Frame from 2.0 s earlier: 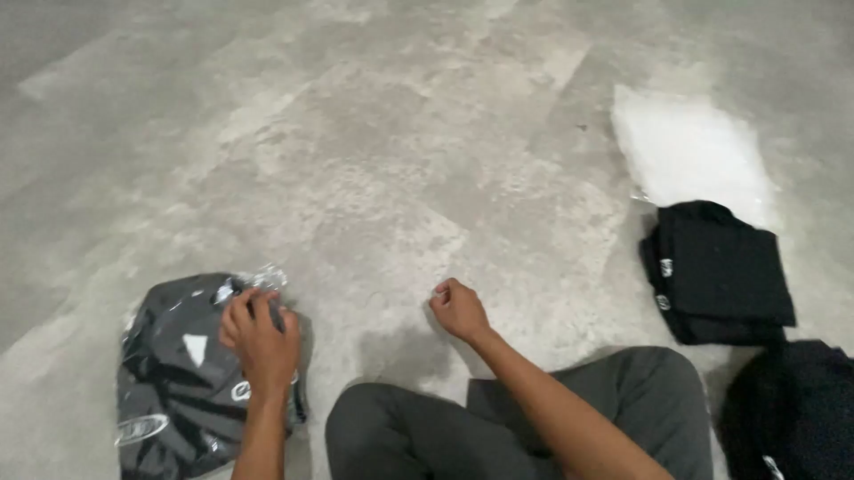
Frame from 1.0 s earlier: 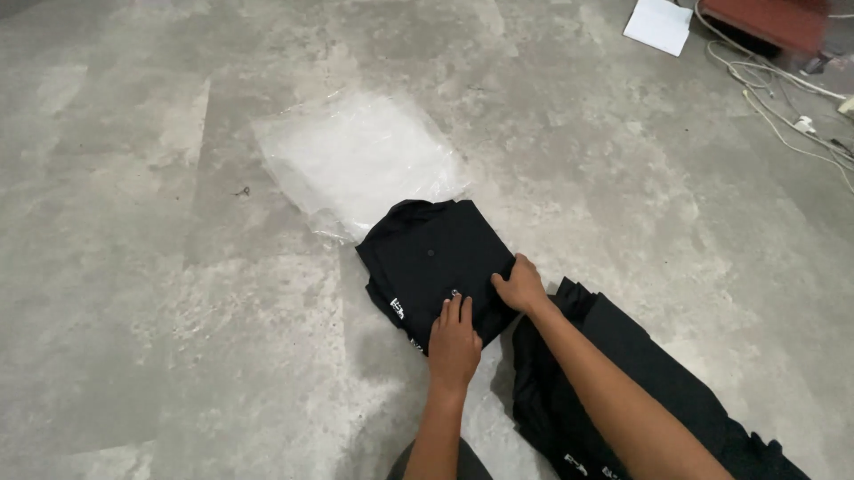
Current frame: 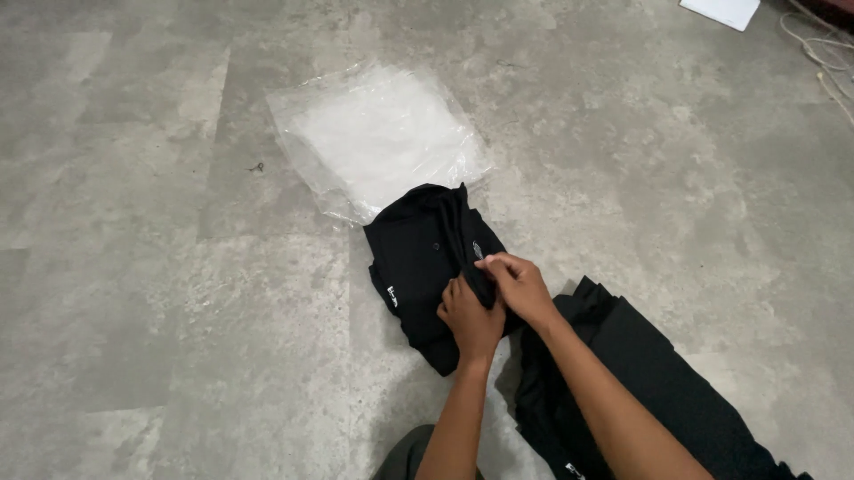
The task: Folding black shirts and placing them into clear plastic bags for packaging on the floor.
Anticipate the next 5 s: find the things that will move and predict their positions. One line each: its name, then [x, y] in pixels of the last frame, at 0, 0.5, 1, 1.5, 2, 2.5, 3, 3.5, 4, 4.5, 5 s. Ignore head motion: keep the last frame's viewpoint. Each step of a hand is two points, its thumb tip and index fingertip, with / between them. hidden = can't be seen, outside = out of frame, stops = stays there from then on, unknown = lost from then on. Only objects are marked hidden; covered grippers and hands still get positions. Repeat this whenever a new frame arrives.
black folded shirt with white logos: [462, 248] [383, 260] [240, 375] [218, 433] [245, 428] [234, 414] stops
clear plastic bag: [379, 140] [379, 140] [379, 140] [379, 140] [379, 140] [379, 140] [380, 143] [379, 144] [345, 184] [223, 332] [117, 468]
left hand: [499, 290]/[470, 272] [369, 298]/[362, 280] [185, 459]/[199, 414] outside outside [296, 331]/[295, 313] [346, 233]/[335, 208] [365, 232]/[356, 211] [288, 251]/[304, 257] [146, 396]/[159, 383] outside
right hand: [488, 257]/[475, 263] [436, 283]/[431, 284] [303, 360]/[300, 377] [257, 389]/[289, 356] [276, 394]/[298, 354] [346, 281]/[351, 258] [344, 202]/[343, 195] [344, 218]/[337, 211] [320, 272]/[304, 260] [228, 439]/[209, 434] outside

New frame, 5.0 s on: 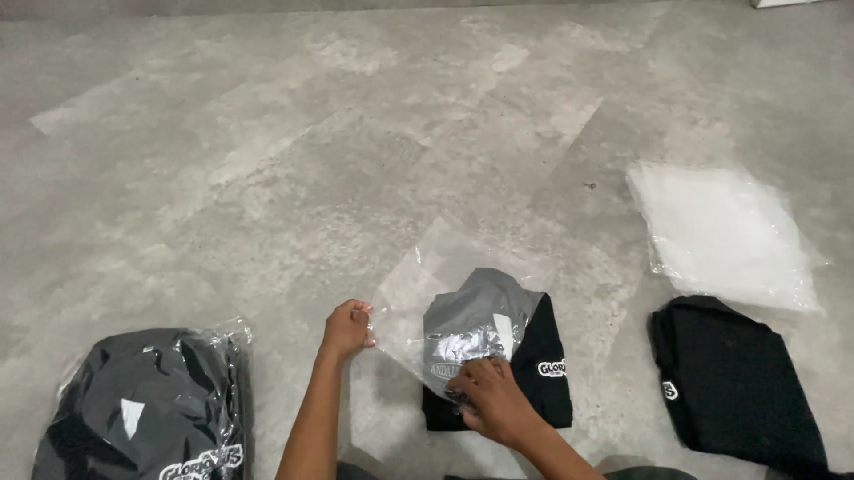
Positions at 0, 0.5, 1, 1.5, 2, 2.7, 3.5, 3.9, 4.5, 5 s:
black folded shirt with white logos: [496, 355] [496, 355] [496, 355] [496, 355] [497, 362] [524, 306] [527, 325] [519, 339] [518, 347] [515, 349]
clear plastic bag: [456, 309] [403, 315] [376, 305] [344, 313] [343, 320] stops
left hand: [359, 312]/[373, 313] [303, 309]/[312, 308] [440, 342]/[443, 316] [397, 346]/[391, 325] [423, 335]/[423, 308] [443, 333]/[433, 318] [448, 320]/[443, 305] [483, 331]/[454, 321] [535, 324]/[509, 332] [500, 326]/[486, 332]
right hand: [467, 410]/[451, 388] [419, 421]/[408, 408] [359, 472]/[356, 456] [545, 341]/[571, 338] [526, 329]/[542, 338] [557, 318]/[559, 311] [559, 340]/[590, 322] [567, 345]/[577, 305] [485, 386]/[528, 333] [504, 376]/[540, 315]

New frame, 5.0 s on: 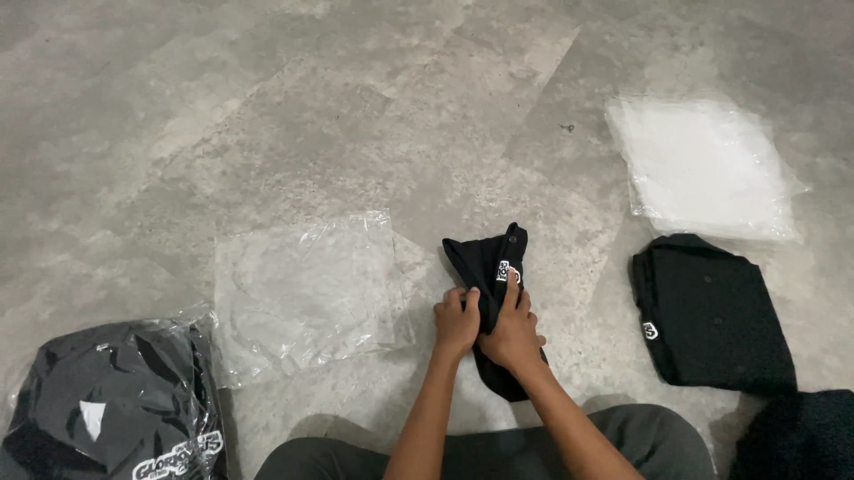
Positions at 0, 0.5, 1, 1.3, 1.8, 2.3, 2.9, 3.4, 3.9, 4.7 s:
black folded shirt with white logos: [494, 307] [493, 306] [513, 304] [531, 311] [542, 330] [512, 335] [501, 329] [498, 318] [466, 313] [468, 320]
clear plastic bag: [311, 296] [311, 296] [303, 295] [356, 260] [391, 263] [384, 261] [370, 252] [383, 251] [399, 240] [416, 254]
left hand: [476, 287]/[463, 293] [477, 288]/[459, 291] [361, 303]/[340, 282] [412, 322]/[409, 297] [418, 338]/[412, 328] [416, 311]/[417, 315] [413, 285]/[417, 275] [439, 297]/[440, 289] [447, 300]/[451, 293] [445, 344]/[399, 344]
right hand: [483, 337]/[516, 272] [474, 339]/[514, 272] [503, 327]/[544, 275] [510, 325]/[538, 295] [525, 350]/[543, 331] [502, 362]/[522, 314] [513, 366]/[499, 309] [499, 352]/[483, 293] [462, 329]/[473, 293] [459, 332]/[476, 302]

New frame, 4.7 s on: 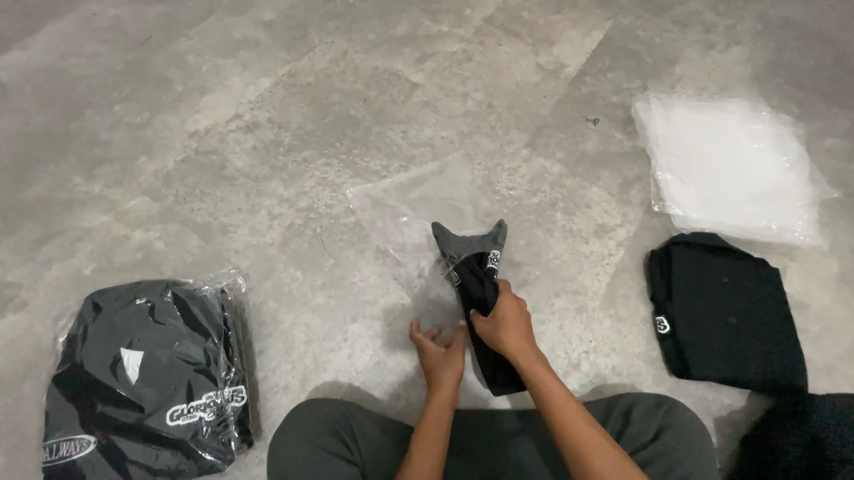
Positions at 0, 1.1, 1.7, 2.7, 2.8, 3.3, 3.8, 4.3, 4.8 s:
black folded shirt with white logos: [483, 301] [461, 257] [417, 222] [431, 230] [427, 223] [421, 215] [419, 218] [419, 226] [450, 245]
clear plastic bag: [438, 233] [437, 238] [418, 229] [437, 240] [441, 240] [434, 243] [431, 244] [423, 244] [447, 257]
left hand: [460, 322]/[415, 321] [458, 323]/[435, 300] [460, 320]/[438, 300] [456, 324]/[440, 313] [454, 325]/[447, 318] [448, 336]/[418, 320] [453, 335]/[416, 322] [431, 334]/[402, 333] [412, 343]/[383, 327]
right hand: [474, 312]/[492, 285] [469, 286]/[481, 250] [419, 240]/[437, 209] [456, 248]/[484, 215] [437, 250]/[462, 210] [387, 261]/[413, 209] [393, 282]/[408, 216] [440, 269]/[448, 235] [467, 298]/[484, 267]

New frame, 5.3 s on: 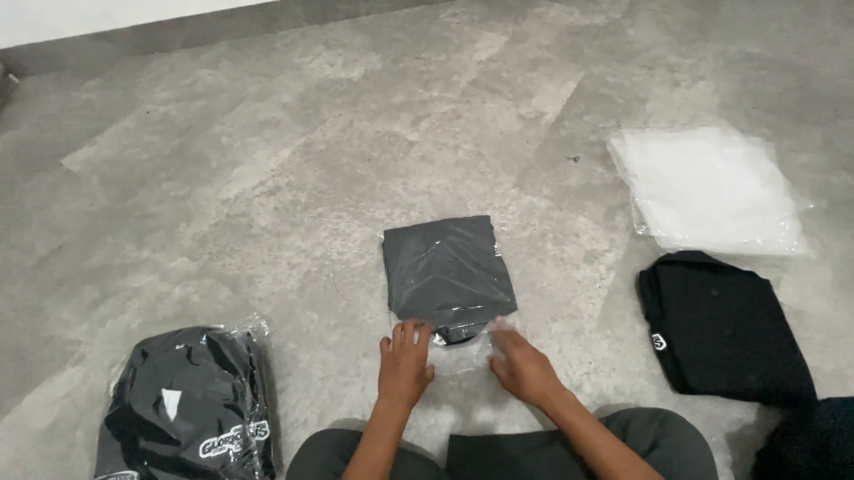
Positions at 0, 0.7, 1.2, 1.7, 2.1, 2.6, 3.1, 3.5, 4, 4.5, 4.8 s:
left hand: [428, 367]/[431, 329] [415, 360]/[430, 350] [415, 393]/[424, 355] [399, 381]/[400, 376] [402, 379]/[406, 374] [402, 351]/[405, 357] [402, 350]/[403, 353] [401, 346]/[400, 348] [401, 342]/[385, 344] [400, 337]/[388, 343] [403, 334]/[390, 345]
right hand: [493, 361]/[491, 329] [516, 343]/[516, 347] [525, 372]/[513, 350] [526, 357]/[529, 357] [528, 355]/[535, 357] [529, 334]/[530, 340] [526, 331]/[532, 334] [516, 330]/[525, 332] [526, 331]/[533, 330] stops

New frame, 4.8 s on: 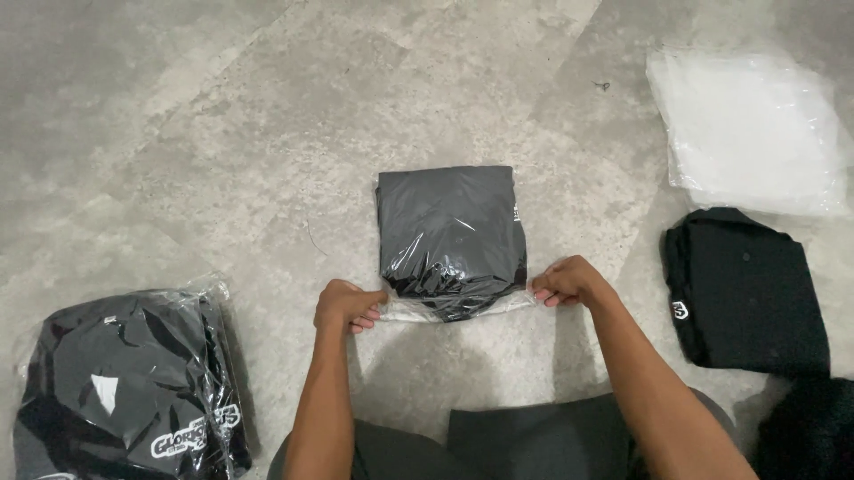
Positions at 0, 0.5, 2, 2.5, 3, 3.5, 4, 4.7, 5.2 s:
black folded shirt with white logos: [451, 239] [451, 238] [451, 238] [451, 238] [451, 238] [450, 237] [451, 238] [463, 268] [496, 287]
clear plastic bag: [451, 244] [451, 243] [452, 237] [452, 237] [452, 237] [451, 240] [452, 242] [462, 270] [496, 283]
left hand: [391, 298]/[376, 309] [375, 288]/[367, 305] [456, 287]/[469, 254] [455, 287]/[470, 254] [455, 287]/[468, 253] [461, 279]/[465, 251] [489, 312]/[490, 319] [482, 305]/[474, 298] [438, 285]/[442, 254]
right hand: [527, 291]/[539, 286] [541, 280]/[545, 287] [462, 294]/[457, 244] [462, 292]/[457, 241] [462, 287]/[457, 240] [471, 240]/[463, 232] [452, 198]/[450, 163] [489, 288]/[467, 281] [519, 348]/[516, 336]

